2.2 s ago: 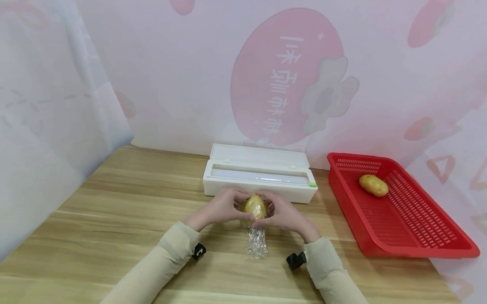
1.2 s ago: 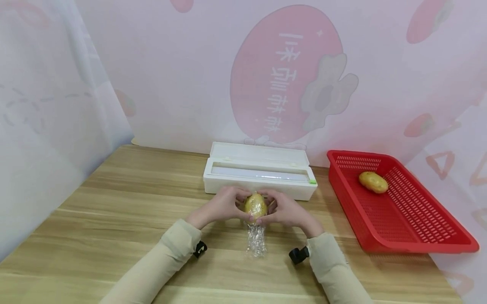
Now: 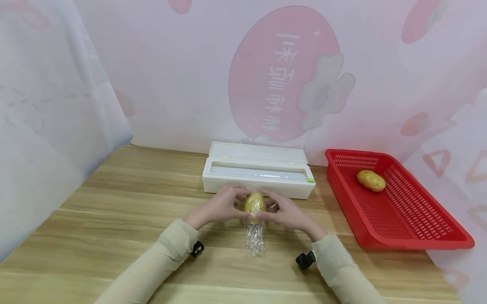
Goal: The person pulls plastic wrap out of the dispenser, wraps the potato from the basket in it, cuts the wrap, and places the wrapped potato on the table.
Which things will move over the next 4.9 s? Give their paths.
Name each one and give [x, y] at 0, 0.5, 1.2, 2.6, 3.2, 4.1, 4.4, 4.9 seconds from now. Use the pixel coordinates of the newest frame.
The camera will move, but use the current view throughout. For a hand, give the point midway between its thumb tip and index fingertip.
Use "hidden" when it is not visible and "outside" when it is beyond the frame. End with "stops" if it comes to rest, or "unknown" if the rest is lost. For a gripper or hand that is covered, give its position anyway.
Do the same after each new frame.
yellow potato in clear plastic wrap: [255, 206] [250, 208] [251, 208] [255, 226] [255, 230] [253, 235] stops
left hand: [244, 205] [238, 206] [229, 207] [247, 222] [247, 225] [247, 223] [246, 220] [244, 220]
right hand: [249, 202] [257, 217] [250, 224] [253, 223] stops

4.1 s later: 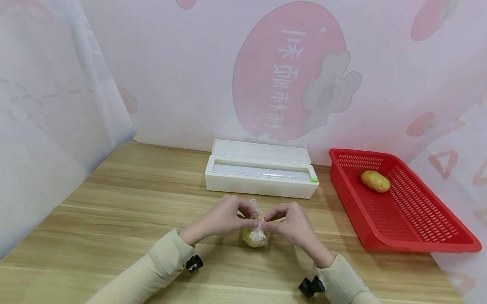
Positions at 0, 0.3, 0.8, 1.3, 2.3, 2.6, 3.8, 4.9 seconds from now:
left hand: [250, 222] [248, 219] [247, 219] [251, 226] [247, 228] [246, 229] [241, 231] [240, 215]

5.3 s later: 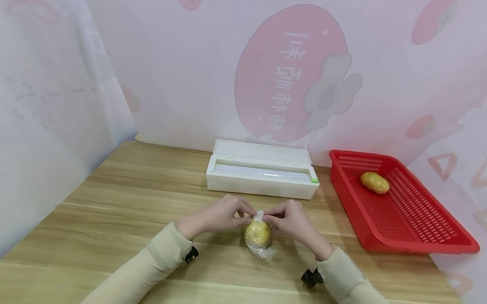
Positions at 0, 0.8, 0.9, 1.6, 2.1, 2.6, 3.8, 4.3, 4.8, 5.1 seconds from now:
left hand: [245, 217] [245, 218] [244, 222] [252, 240] [249, 224] [244, 220] [249, 221] [246, 227] stops
right hand: [253, 216] [252, 214] [254, 213] [254, 213] [253, 213] [245, 223] [248, 219] stops

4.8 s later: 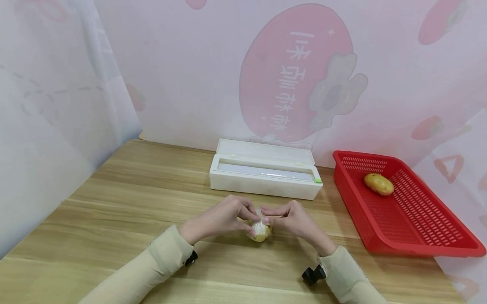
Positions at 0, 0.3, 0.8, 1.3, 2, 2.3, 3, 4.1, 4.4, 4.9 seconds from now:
yellow potato in clear plastic wrap: [259, 229] [260, 230] [260, 230] [260, 232] [259, 230] [260, 229] [260, 223] [259, 215] [261, 228] [260, 225]
left hand: [249, 226] [250, 227] [250, 226] [250, 229] [250, 226] [249, 226] [249, 222] [251, 209] stops
right hand: [252, 216] [253, 216] [253, 217] [251, 216] [253, 218] [253, 216] [257, 221] [256, 206] [255, 215] [254, 213]

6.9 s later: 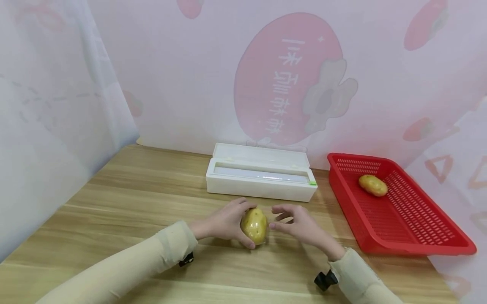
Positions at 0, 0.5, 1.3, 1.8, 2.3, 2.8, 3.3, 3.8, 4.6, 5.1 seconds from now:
yellow potato in clear plastic wrap: [254, 226] [238, 215] [171, 191] [155, 188] stops
left hand: [247, 224] [231, 213] [166, 189] [147, 185] [146, 186] [146, 175] [199, 171] [217, 171] stops
right hand: [261, 216] [267, 216] [275, 215] [276, 216] [275, 215] [281, 208] [293, 178] stops

